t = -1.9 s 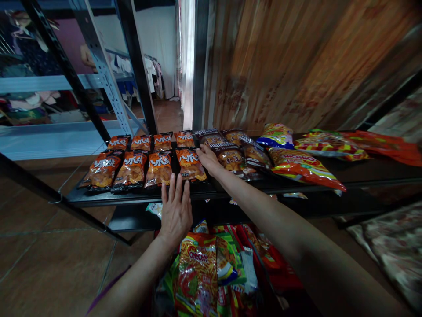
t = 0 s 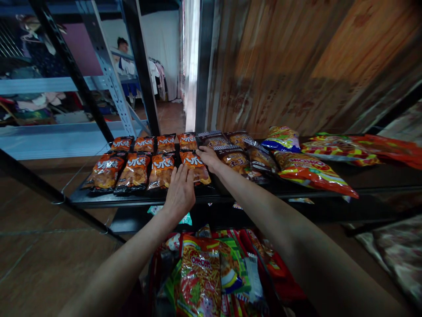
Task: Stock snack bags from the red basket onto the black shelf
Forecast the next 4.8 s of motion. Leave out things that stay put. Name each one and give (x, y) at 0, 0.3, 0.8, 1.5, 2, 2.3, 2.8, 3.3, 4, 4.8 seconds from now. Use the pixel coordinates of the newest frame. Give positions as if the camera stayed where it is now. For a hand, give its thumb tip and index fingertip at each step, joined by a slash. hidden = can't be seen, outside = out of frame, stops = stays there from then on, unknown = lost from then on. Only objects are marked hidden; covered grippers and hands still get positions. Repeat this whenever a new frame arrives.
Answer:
left hand: (189, 182)/(192, 170) (195, 186)/(195, 173) (181, 192)/(176, 174) (168, 193)/(175, 179) (165, 190)/(175, 179) (165, 189)/(175, 178) (162, 194)/(168, 178) (162, 212)/(171, 199) (83, 188)/(86, 178) (83, 187)/(88, 180)
right hand: (196, 150)/(197, 147) (197, 151)/(195, 149) (199, 152)/(202, 143) (196, 186)/(194, 171) (197, 184)/(194, 170) (197, 183)/(195, 169) (197, 183)/(197, 168) (200, 184)/(200, 168) (115, 205)/(108, 200) (99, 203)/(103, 199)

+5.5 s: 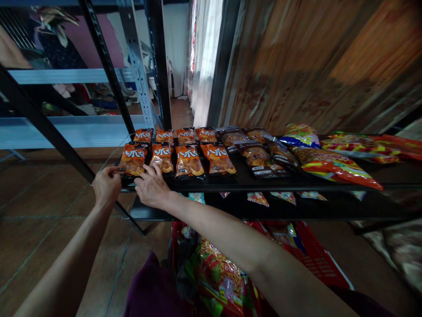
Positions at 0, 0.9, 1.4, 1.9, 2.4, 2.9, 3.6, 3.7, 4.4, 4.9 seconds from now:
brown snack bag with checkered edge: (282, 153) (282, 153) (282, 153) (282, 153) (282, 153) (282, 153) (282, 153) (282, 153) (285, 151) (304, 153)
right hand: (136, 187)/(138, 186) (172, 218)/(164, 213) (184, 223)/(176, 219) (204, 227)/(195, 223) (247, 260)/(235, 255) (286, 258)/(270, 252) (294, 220)/(278, 212) (297, 202)/(281, 193) (291, 165)/(281, 155) (313, 164)/(301, 155)

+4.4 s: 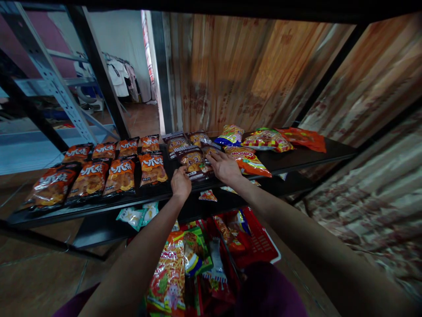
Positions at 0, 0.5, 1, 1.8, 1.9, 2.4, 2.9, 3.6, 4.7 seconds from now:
brown snack bag with checkered edge: (212, 151) (225, 151) stops
left hand: (184, 175)/(187, 168) (184, 174)/(187, 168) (184, 174)/(185, 168) (185, 171)/(179, 164) stops
right hand: (212, 164)/(207, 156) (229, 160)/(223, 153) (224, 163)/(218, 154) (198, 158)/(201, 150) (199, 157)/(203, 150) (198, 158)/(196, 152) (197, 161)/(195, 156) stops

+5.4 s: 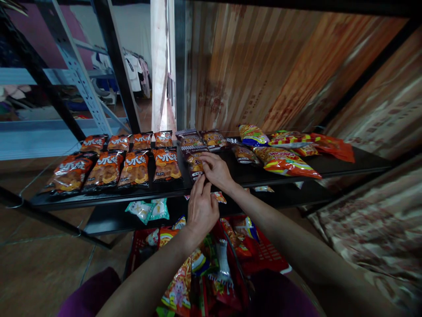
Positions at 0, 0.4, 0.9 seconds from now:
left hand: (210, 197)/(213, 184) (199, 233)/(208, 229) (193, 242)/(202, 238)
right hand: (204, 164)/(197, 161) (204, 179)/(194, 175) (215, 187)/(203, 183)

